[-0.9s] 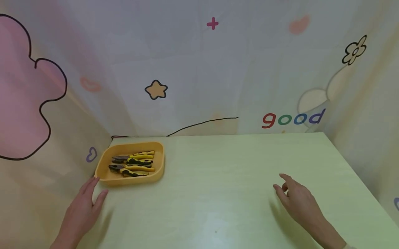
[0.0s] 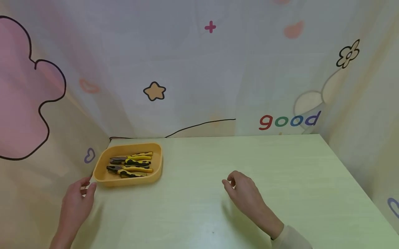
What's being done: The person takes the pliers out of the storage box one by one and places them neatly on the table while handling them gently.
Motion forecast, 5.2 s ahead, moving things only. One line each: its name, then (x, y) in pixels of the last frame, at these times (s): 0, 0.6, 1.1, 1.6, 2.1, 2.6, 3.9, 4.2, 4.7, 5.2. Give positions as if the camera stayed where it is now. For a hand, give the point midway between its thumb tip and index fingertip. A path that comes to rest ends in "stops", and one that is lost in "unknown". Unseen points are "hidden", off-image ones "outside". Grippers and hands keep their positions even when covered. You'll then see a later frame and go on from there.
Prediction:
yellow plastic storage box: (128, 165) (128, 165) (128, 165) (128, 165) (128, 165) (128, 165) (128, 165) (129, 166) (132, 167) (136, 170)
yellow and black needle-nose pliers: (127, 160) (127, 160) (127, 160) (127, 160) (127, 160) (127, 160) (127, 161) (128, 161) (131, 163) (135, 164)
left hand: (101, 176) (96, 168) (97, 166) (99, 165) (101, 166) (103, 168) (106, 171) (107, 171) (111, 172) (113, 174)
right hand: (226, 179) (200, 173) (187, 169) (177, 166) (170, 165) (165, 165) (164, 167) (164, 168) (168, 170) (171, 174)

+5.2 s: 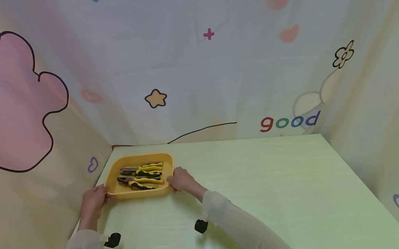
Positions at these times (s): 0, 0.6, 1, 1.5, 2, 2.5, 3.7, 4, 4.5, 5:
yellow plastic storage box: (140, 176) (144, 178) (149, 180) (153, 181) (157, 183) (163, 185) (176, 187) (180, 188) (187, 190) (193, 190)
yellow and black needle-nose pliers: (138, 171) (143, 173) (147, 174) (151, 176) (155, 177) (161, 179) (172, 181) (175, 182) (181, 184) (187, 185)
left hand: (116, 182) (122, 184) (126, 185) (129, 186) (133, 187) (138, 188) (149, 191) (153, 191) (159, 192) (165, 193)
right hand: (175, 179) (179, 182) (184, 185) (188, 186) (193, 188) (198, 189) (211, 189) (215, 190) (221, 192) (228, 193)

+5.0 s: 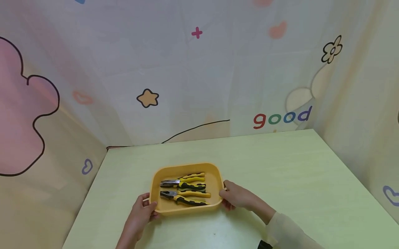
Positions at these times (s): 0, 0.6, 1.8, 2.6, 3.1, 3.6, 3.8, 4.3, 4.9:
yellow plastic storage box: (186, 189) (194, 190) (211, 191) (218, 192) stops
yellow and black needle-nose pliers: (181, 183) (187, 184) (202, 184) (209, 185) stops
left hand: (159, 192) (166, 193) (182, 194) (189, 195) (190, 196) (187, 192) stops
right hand: (221, 190) (228, 191) (244, 192) (251, 194) (251, 187) (250, 183) (248, 184) (244, 179) (235, 174)

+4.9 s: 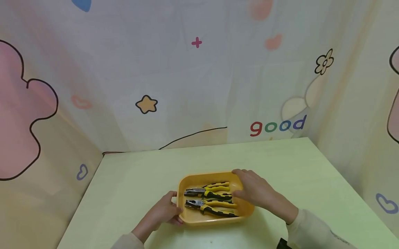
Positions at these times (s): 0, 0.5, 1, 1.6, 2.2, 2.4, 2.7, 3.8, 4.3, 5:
yellow and black needle-nose pliers: (206, 192) (206, 192) (206, 192) (206, 192) (206, 192) (206, 191) (207, 192) (210, 195) (211, 190) (212, 182)
right hand: (232, 180) (222, 180) (216, 185) (212, 188) (212, 189) (212, 190) (213, 192) (217, 193) (218, 188) (220, 181)

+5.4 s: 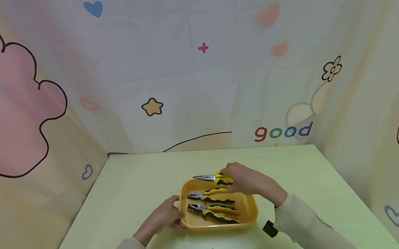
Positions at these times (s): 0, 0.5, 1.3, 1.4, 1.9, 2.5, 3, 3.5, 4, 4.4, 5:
yellow and black needle-nose pliers: (216, 178) (217, 174) (221, 166) (222, 165) (228, 162) (234, 159) (239, 159) (245, 157) (254, 155) (260, 156) (272, 154)
right hand: (225, 178) (225, 175) (229, 168) (229, 167) (234, 165) (239, 163) (243, 164) (248, 164) (256, 164) (262, 164) (272, 164)

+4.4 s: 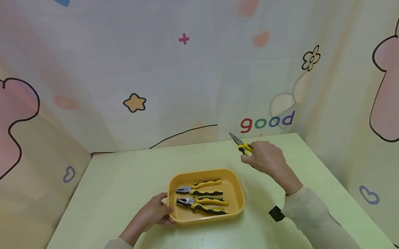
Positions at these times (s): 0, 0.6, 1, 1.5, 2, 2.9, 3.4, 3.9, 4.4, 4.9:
yellow and black needle-nose pliers: (244, 147) (256, 145) (263, 145) (272, 145) (285, 146) (304, 148) (312, 148) (317, 146) (320, 145) (317, 150)
right hand: (247, 155) (256, 155) (263, 155) (269, 155) (281, 156) (301, 157) (310, 156) (315, 155) (317, 154) (314, 158)

